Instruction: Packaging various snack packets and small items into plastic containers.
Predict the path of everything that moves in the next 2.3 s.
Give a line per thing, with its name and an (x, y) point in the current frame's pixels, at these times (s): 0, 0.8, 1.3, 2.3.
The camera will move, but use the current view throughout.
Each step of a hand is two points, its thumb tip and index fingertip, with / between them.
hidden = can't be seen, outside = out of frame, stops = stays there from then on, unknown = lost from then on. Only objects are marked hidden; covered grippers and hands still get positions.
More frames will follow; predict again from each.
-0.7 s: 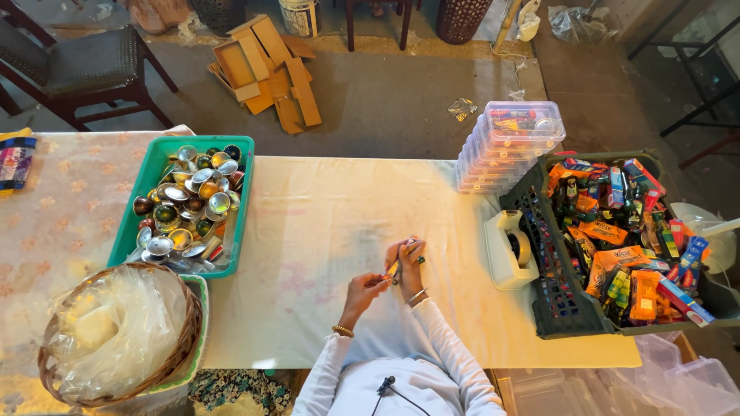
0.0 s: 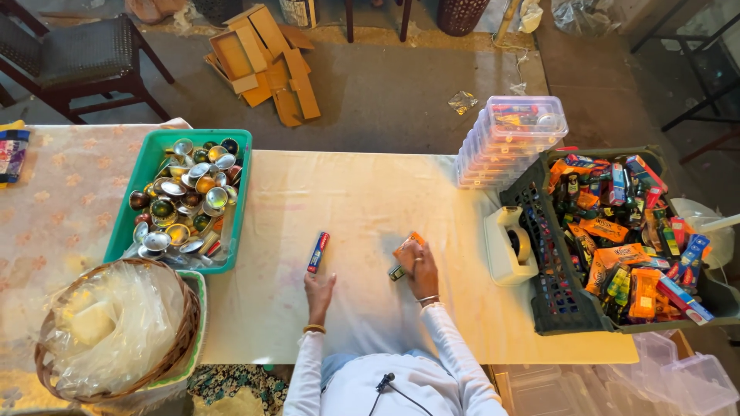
small black and green packet: (397, 273) (375, 270) (362, 252) (362, 245)
left hand: (334, 272)/(305, 268) (382, 273)/(382, 271) (366, 251)/(371, 255) (363, 246)/(369, 245)
right hand: (417, 265)/(421, 240) (381, 272)/(381, 257) (377, 269)/(392, 240) (373, 263)/(385, 252)

